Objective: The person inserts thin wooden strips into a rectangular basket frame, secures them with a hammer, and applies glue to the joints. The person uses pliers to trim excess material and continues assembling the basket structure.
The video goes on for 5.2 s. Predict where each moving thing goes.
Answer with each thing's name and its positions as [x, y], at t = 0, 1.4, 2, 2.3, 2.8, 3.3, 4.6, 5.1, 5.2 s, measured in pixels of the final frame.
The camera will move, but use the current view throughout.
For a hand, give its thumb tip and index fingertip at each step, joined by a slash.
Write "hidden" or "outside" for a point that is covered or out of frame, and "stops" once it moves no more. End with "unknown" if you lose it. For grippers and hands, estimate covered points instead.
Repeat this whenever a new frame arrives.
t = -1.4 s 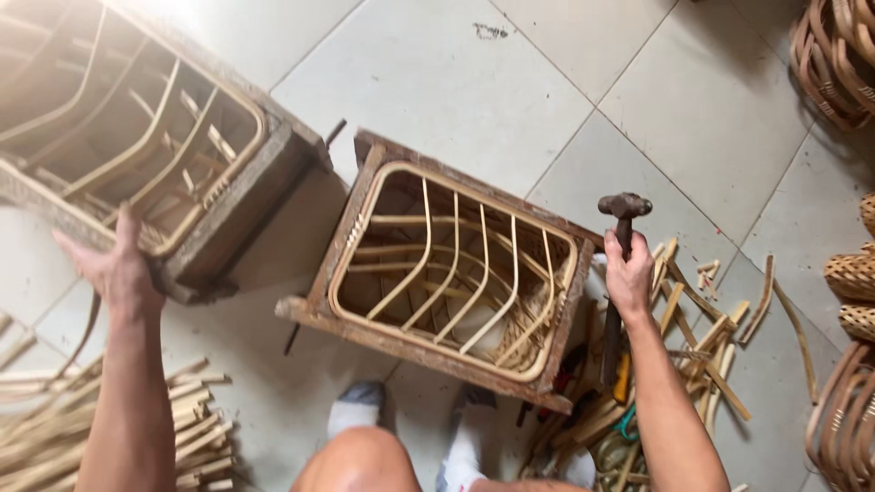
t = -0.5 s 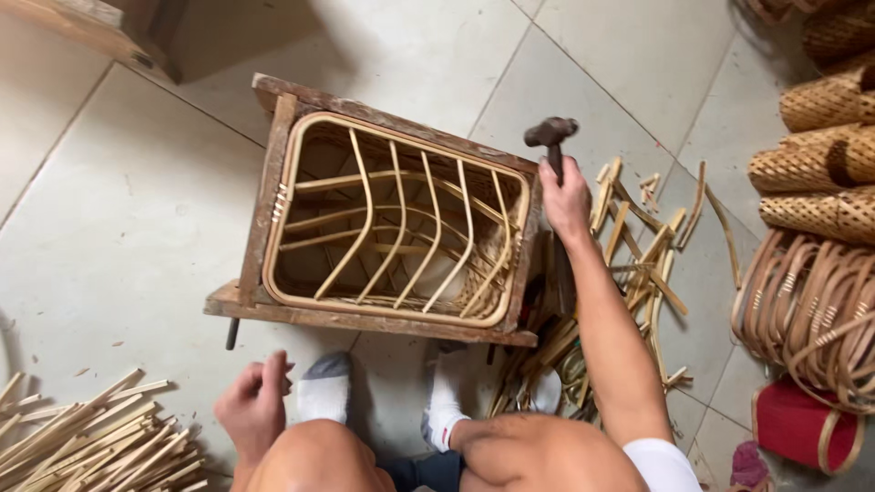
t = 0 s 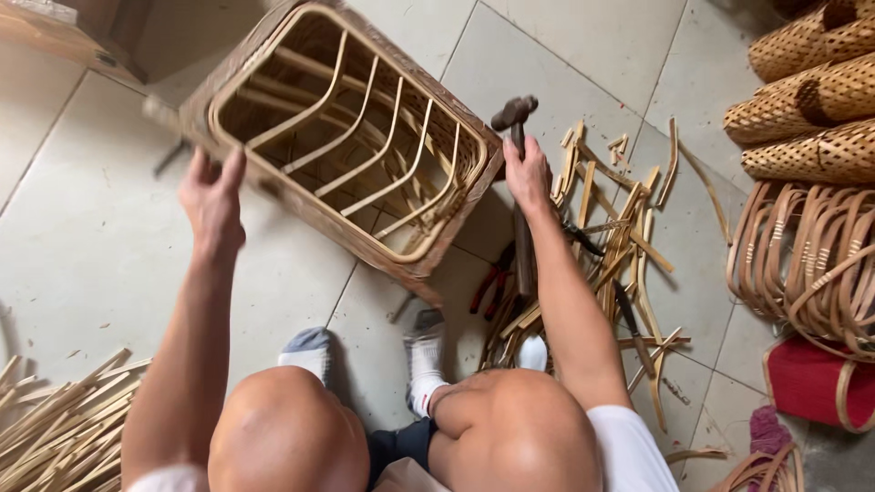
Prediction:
wooden mold with rattan basket: [349, 137] [364, 145] [346, 149] [361, 158] [377, 160] [373, 160] [416, 180] [358, 166] [359, 163]
dark hammer: [521, 171] [313, 262] [340, 287] [486, 283] [430, 278] [435, 278] [480, 329] stops
left hand: [241, 155]/[232, 138] [306, 304]/[266, 244] [307, 299]/[263, 241] [334, 286]/[337, 252] [356, 283]/[350, 247] [353, 286]/[348, 254] [391, 277]/[386, 295] [354, 263]/[356, 285] [352, 263]/[351, 291]
right hand: [508, 138]/[517, 151] [310, 267]/[301, 236] [352, 299]/[346, 259] [471, 287]/[466, 268] [425, 288]/[425, 251] [437, 286]/[432, 258] [520, 323]/[555, 309] [488, 291]/[527, 287] [493, 294]/[524, 286]

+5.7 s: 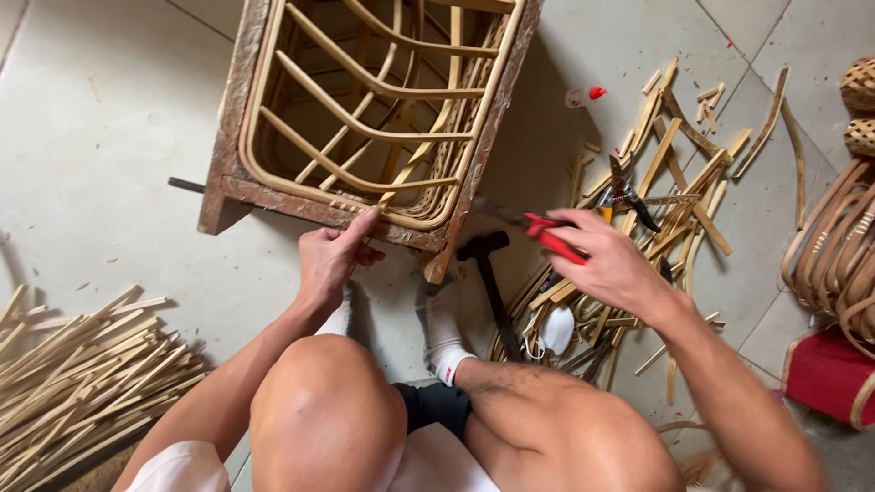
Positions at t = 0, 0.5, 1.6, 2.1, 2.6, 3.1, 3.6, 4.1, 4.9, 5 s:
wooden mold with rattan basket: [380, 102] [382, 108] [350, 61] [330, 51] [349, 49] [354, 59] [367, 60] [365, 67] [373, 58] [373, 51]
red-handled pliers: [536, 228] [446, 193] [229, 149] [229, 143] [250, 144] [251, 148] [278, 150] outside outside outside
left hand: [372, 212]/[368, 246] [373, 216]/[374, 239] [257, 180]/[276, 213] [256, 176]/[275, 207] [279, 178]/[287, 210] [287, 176]/[293, 211] [284, 197]/[283, 214] [253, 168]/[222, 125] outside outside
right hand: [556, 260]/[543, 233] [495, 228]/[486, 207] [311, 173]/[321, 160] [314, 163]/[327, 153] [331, 164]/[345, 147] [289, 180]/[345, 183] [303, 168]/[354, 171] outside outside outside

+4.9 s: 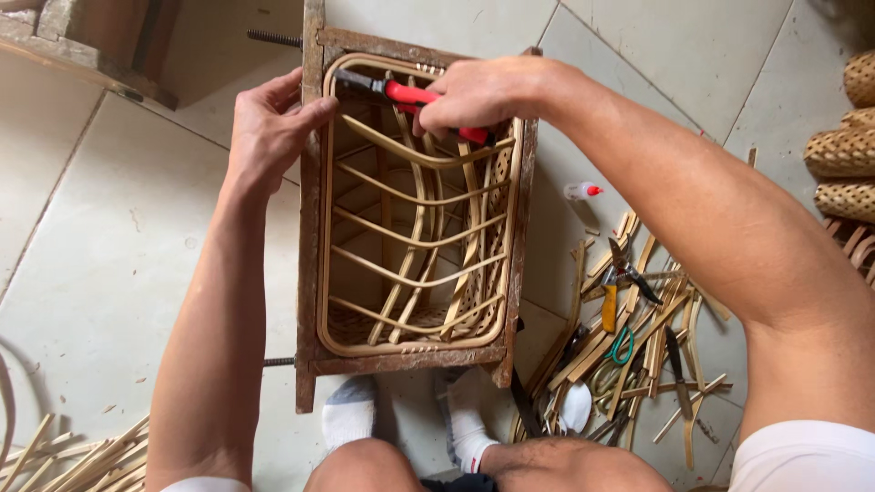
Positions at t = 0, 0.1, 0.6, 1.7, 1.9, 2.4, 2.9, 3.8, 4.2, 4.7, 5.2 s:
wooden mold with rattan basket: [417, 212] [418, 207] [419, 206] [401, 216] [410, 222] [418, 224] [404, 220] [375, 233] [411, 231] [417, 232] [421, 223]
red-handled pliers: [399, 93] [394, 92] [389, 85] [564, 247] [562, 188] [499, 108] [542, 176] [543, 274] stops
small glue bottle with red cap: [581, 191] [581, 191] [581, 191] [581, 191] [581, 191] [581, 191] [581, 191] [531, 199] [546, 142] [451, 99] [443, 83]
left hand: [331, 99]/[317, 65] [334, 101]/[320, 66] [337, 96]/[319, 63] [347, 329]/[300, 281] [336, 324]/[284, 275] [337, 332]/[290, 283] [336, 331]/[291, 285] [330, 344]/[288, 299] [341, 339]/[293, 293] [338, 156]/[286, 99] [338, 150]/[293, 91]
right hand: [431, 131]/[437, 140] [431, 134]/[427, 140] [426, 127]/[440, 141] [553, 266]/[557, 266] [544, 222]/[581, 196] [504, 142]/[525, 87] [539, 211]/[565, 170] [525, 199]/[545, 195] [544, 167]/[562, 142] [459, 129]/[466, 85] [451, 106]/[452, 65]

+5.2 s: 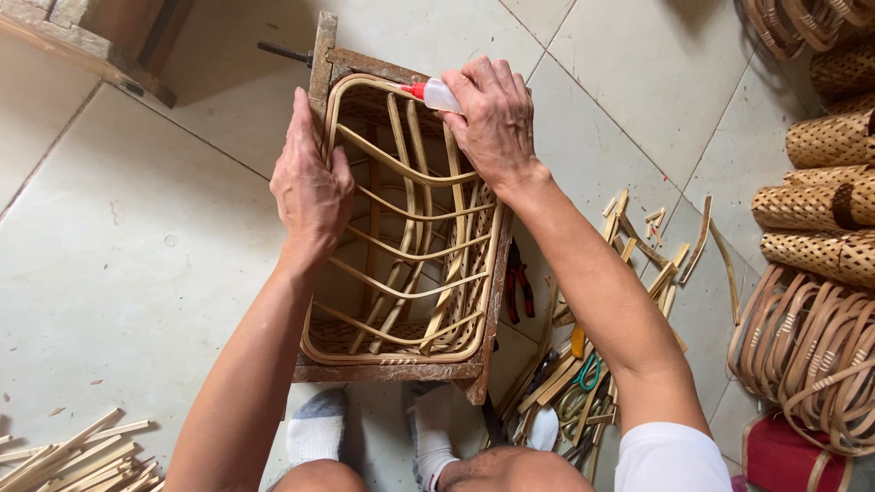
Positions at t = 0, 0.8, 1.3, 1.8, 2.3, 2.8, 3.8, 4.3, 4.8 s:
wooden mold with rattan basket: [407, 225] [405, 224] [410, 227] [407, 230] [403, 228] [398, 223] [413, 228] [414, 238] [416, 248]
small glue bottle with red cap: [437, 94] [467, 103] [504, 116] [543, 132] [546, 183] [523, 221] [520, 268] [526, 305] [526, 320]
left hand: [332, 149]/[292, 89] [329, 148]/[286, 85] [332, 149]/[292, 86] [331, 151]/[299, 91] [321, 160]/[295, 99] [316, 165]/[300, 111] [341, 170]/[323, 125] [346, 256]/[321, 222] [349, 260]/[330, 227]
right hand: [443, 115]/[446, 77] [470, 119]/[475, 89] [507, 129]/[515, 100] [546, 145]/[559, 120] [538, 198]/[545, 188] [536, 217]/[521, 225] [530, 267]/[520, 273] [535, 301]/[522, 307] [536, 320]/[524, 328]

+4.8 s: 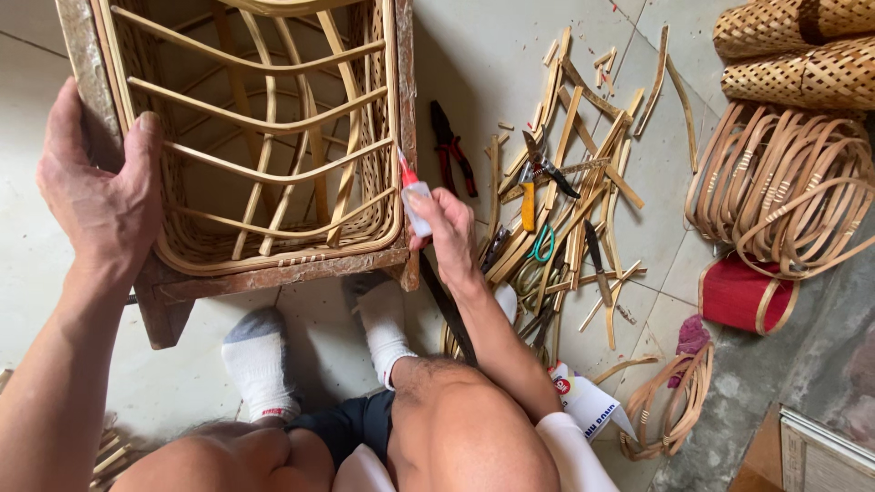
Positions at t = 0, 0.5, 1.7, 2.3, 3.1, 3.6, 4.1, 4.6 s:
wooden mold with rattan basket: [253, 116] [262, 124] [252, 149] [241, 149] [237, 136] [230, 128] [228, 129] [219, 126]
small glue bottle with red cap: [416, 202] [416, 234] [394, 263] [348, 266] [274, 274] [236, 275] [206, 238] [56, 191]
left hand: [144, 134]/[95, 87] [137, 140]/[90, 89] [191, 290]/[118, 231] [166, 288]/[100, 234] [166, 289]/[98, 241] [169, 289]/[96, 243] [152, 288]/[101, 242] [143, 279]/[99, 240]
right hand: [419, 201]/[414, 211] [417, 230]/[413, 241] [398, 276]/[399, 246] [356, 275]/[349, 246] [283, 290]/[269, 253] [247, 291]/[225, 255] [226, 246]/[194, 215] [75, 168]/[29, 162]

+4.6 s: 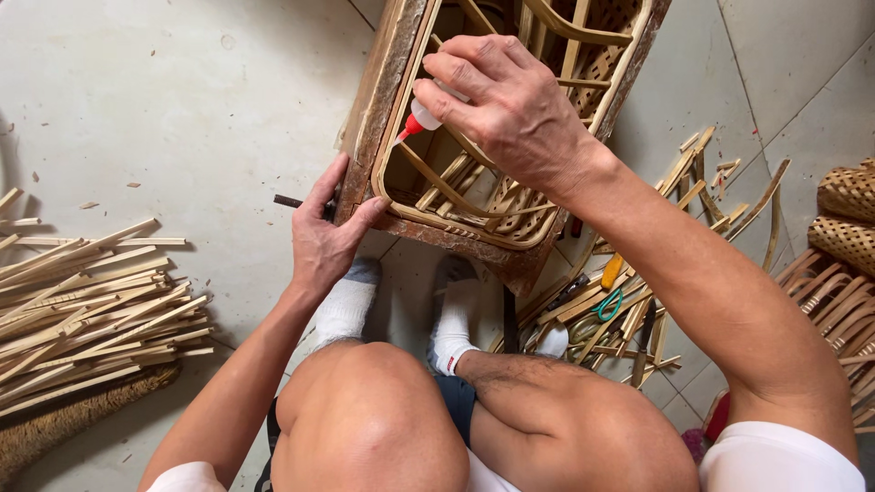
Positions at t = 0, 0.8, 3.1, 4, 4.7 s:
wooden mold with rattan basket: [506, 102] [507, 98] [520, 76] [516, 77] [509, 85]
small glue bottle with red cap: [425, 113] [448, 23] outside outside outside
right hand: [447, 101]/[430, 85] outside outside outside outside

